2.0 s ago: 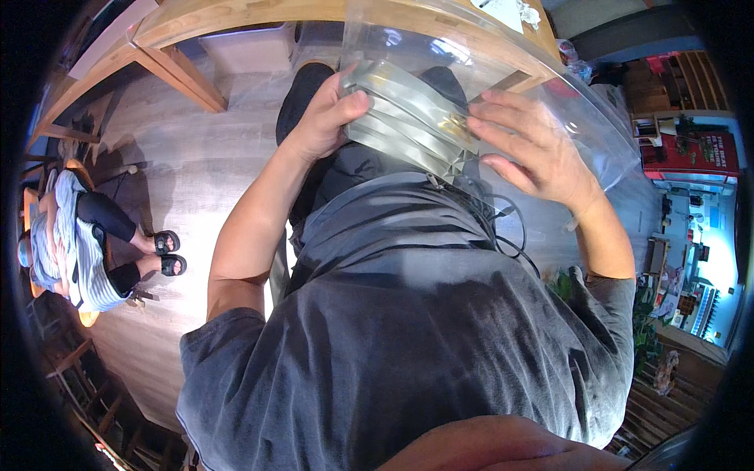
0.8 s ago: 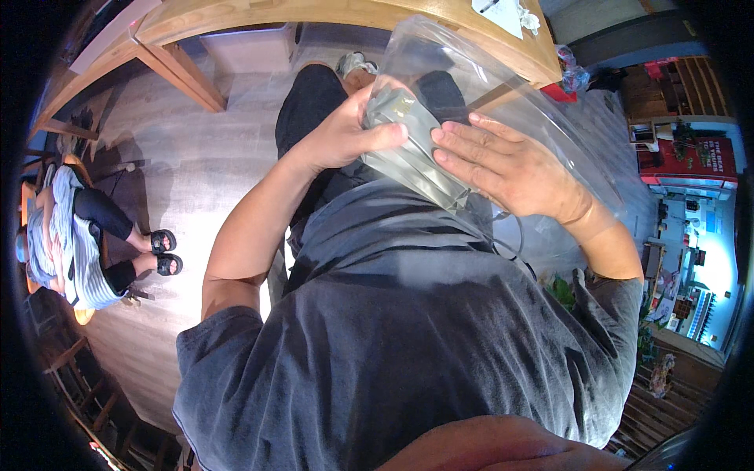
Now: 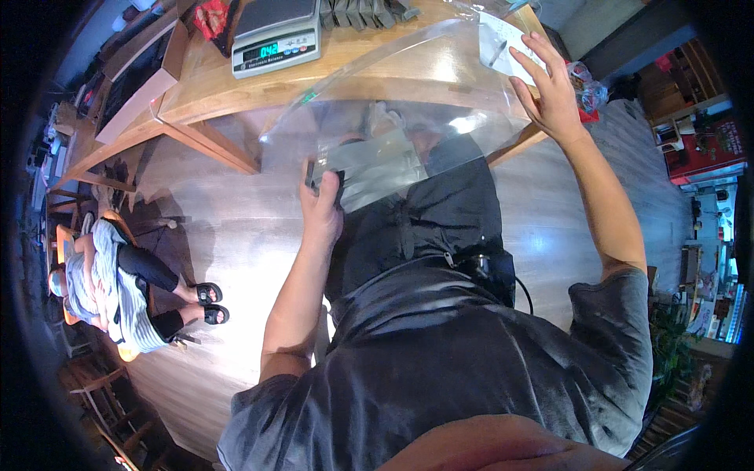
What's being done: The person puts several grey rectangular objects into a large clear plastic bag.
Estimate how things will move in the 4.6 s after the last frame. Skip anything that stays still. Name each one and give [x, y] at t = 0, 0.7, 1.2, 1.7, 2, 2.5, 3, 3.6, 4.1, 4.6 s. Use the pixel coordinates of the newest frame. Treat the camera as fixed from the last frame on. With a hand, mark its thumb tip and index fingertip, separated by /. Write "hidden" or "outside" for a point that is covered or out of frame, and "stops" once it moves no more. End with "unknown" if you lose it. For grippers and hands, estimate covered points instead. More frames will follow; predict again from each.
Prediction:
large clear plastic bag: [395, 112] [375, 113] [386, 112] [443, 159] [471, 177] [479, 192] [484, 203] [492, 210] [486, 203] [491, 200]
grey rectangular packet: [403, 9] [399, 7] [542, 27] [575, 164] [557, 220] [528, 246] [507, 273] [498, 251] [519, 247] [459, 245]
left hand: [329, 173]/[332, 151] [306, 180]/[315, 167] [320, 174]/[327, 157] [368, 189]/[370, 157] [389, 198]/[392, 167] [395, 203]/[401, 177] [399, 210]/[408, 178] [402, 195]/[417, 183] [395, 190]/[412, 173] [408, 198]/[419, 179]
right hand: [517, 77]/[513, 49] [402, 25]/[402, 8] [584, 27]/[593, 11] [603, 134]/[616, 116] [594, 167]/[555, 156] [559, 207]/[516, 180] [531, 284]/[493, 234] [539, 248]/[513, 202] [571, 235]/[553, 190] [498, 259]/[485, 219]

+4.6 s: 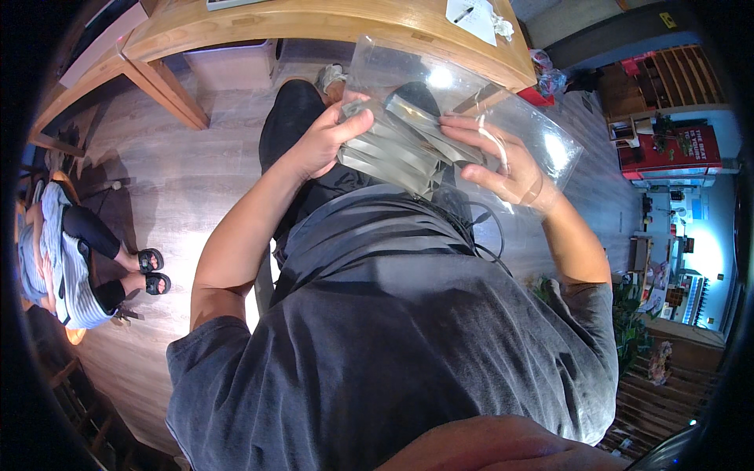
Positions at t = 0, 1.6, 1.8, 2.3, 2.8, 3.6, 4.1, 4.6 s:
large clear plastic bag: [454, 124] [392, 28] outside [444, 5] [426, 8] [419, 9] [359, 72] [394, 55]
left hand: [369, 114]/[380, 103] [275, 73]/[308, 67] [278, 71]/[310, 64] [294, 90]/[321, 74] [289, 87]/[310, 74] [296, 88]/[314, 76] [298, 76]/[325, 74] [308, 77]/[335, 72]
right hand: [464, 173]/[450, 133] [658, 93]/[641, 48] unknown

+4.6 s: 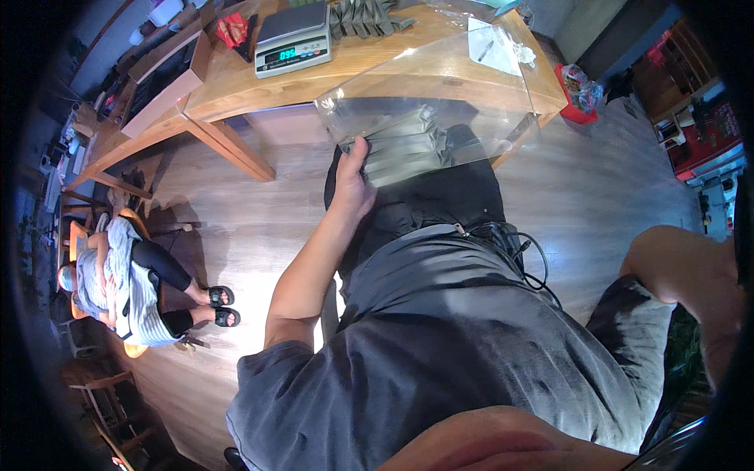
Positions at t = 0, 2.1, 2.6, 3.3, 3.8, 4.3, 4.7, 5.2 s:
large clear plastic bag: [426, 108] [429, 110] [431, 109] [433, 112] [435, 115] [426, 119] [402, 91] [402, 107]
left hand: [356, 137]/[380, 130] [353, 136]/[381, 130] [354, 136]/[380, 130] [353, 138]/[380, 132] [352, 146]/[372, 138] [360, 145]/[378, 137] [340, 139]/[363, 132] [339, 150]/[355, 144]

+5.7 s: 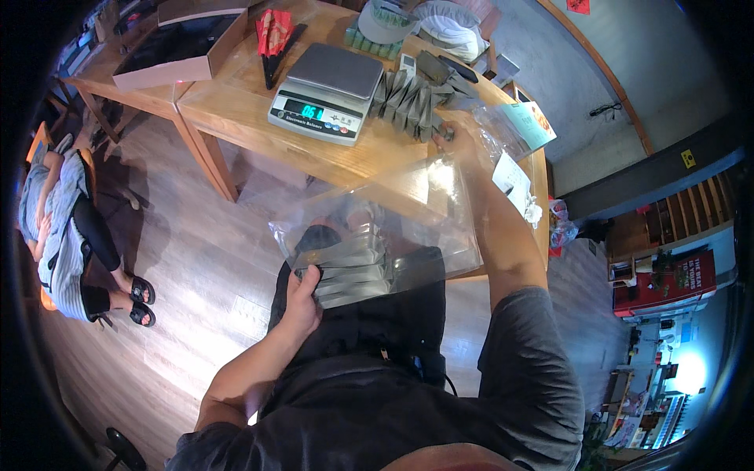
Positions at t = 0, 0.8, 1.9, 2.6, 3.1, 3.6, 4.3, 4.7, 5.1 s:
large clear plastic bag: [379, 233] [422, 259] [443, 317] [452, 322] [449, 329] [448, 317] [445, 322] [445, 339] [447, 334]
grey rectangular packet: [442, 127] [568, 293] [541, 384] [522, 400] [498, 397] [530, 391] [518, 382] [465, 399] [463, 395]
left hand: [311, 266]/[325, 251] [333, 285]/[346, 258] [356, 332]/[367, 279] [369, 321]/[386, 293] [375, 319]/[390, 293] [371, 296]/[390, 293] [369, 297]/[388, 294] [367, 304]/[386, 292] [374, 308]/[390, 298]
right hand: [437, 139]/[444, 126] [584, 299]/[567, 277] [549, 379]/[536, 348] [530, 370]/[516, 347] [503, 355]/[499, 342] [549, 342]/[544, 337] [545, 351]/[546, 343] [512, 376]/[509, 373] [498, 379]/[493, 370]

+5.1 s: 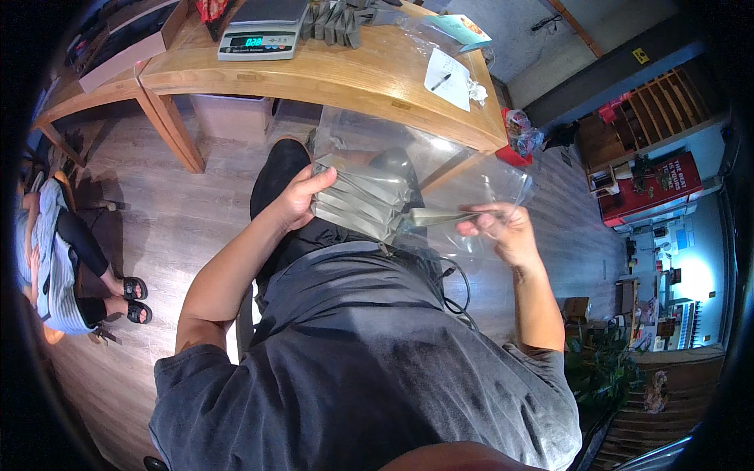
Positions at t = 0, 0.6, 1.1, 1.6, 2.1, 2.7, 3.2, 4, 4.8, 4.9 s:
large clear plastic bag: [415, 186] [430, 194] [426, 197] [427, 198] [425, 193] [398, 150] [343, 108] [333, 122] [368, 114] [364, 116]
grey rectangular packet: [442, 217] [398, 186] [378, 180] [375, 178] [372, 175] hidden hidden hidden hidden hidden
grey rectangular packet: hidden hidden hidden hidden hidden [353, 25] [353, 25] [369, 36] [533, 91] [528, 117]
left hand: [332, 167]/[350, 166] [345, 184]/[364, 169] [345, 185]/[365, 168] [338, 169]/[365, 157] [335, 166]/[359, 155] [291, 136]/[328, 137] [250, 138]/[286, 133] [260, 151]/[273, 141] [260, 136]/[287, 128] [262, 137]/[288, 128]
right hand: [483, 219]/[475, 212] [463, 231]/[434, 207] [443, 234]/[400, 212] [428, 244]/[404, 210] [424, 245]/[404, 205] [513, 175]/[498, 148] [421, 57]/[419, 46] [368, 44]/[382, 37] [554, 106]/[545, 88] [556, 129]/[547, 112]

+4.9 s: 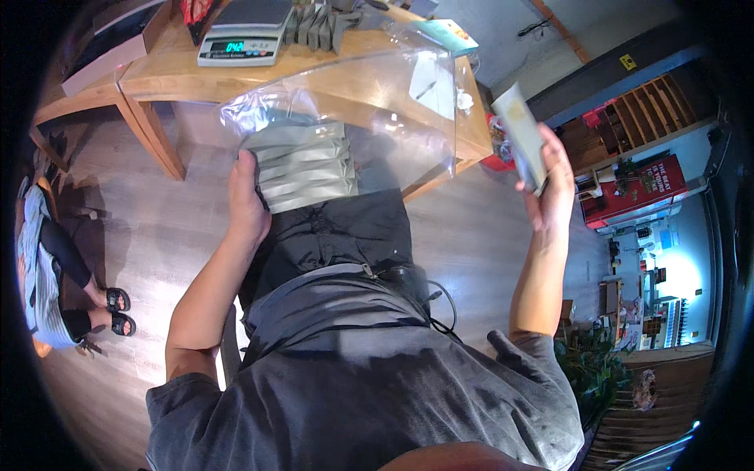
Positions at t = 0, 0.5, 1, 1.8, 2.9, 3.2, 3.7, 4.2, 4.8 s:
large clear plastic bag: [348, 130] [372, 172] [372, 168] [387, 178] [398, 201] [399, 201] [388, 183] [367, 169] [362, 170]
grey rectangular packet: [521, 138] [478, 186] [474, 187] [443, 182] [344, 191] [346, 192] hidden hidden hidden
left hand: [240, 153]/[268, 141] [265, 174]/[282, 151] [271, 160]/[295, 152] [288, 169]/[305, 153] [314, 185]/[328, 163] [306, 178]/[322, 160] [274, 159]/[311, 152] [254, 153]/[290, 151] [258, 151]/[291, 150]
right hand: [547, 147]/[538, 129] [501, 181]/[502, 168] [489, 209]/[508, 176] [452, 213]/[460, 172] [400, 225]/[379, 198] [403, 231]/[381, 202] [483, 206]/[478, 168] [628, 394]/[626, 405] [613, 430]/[614, 449]

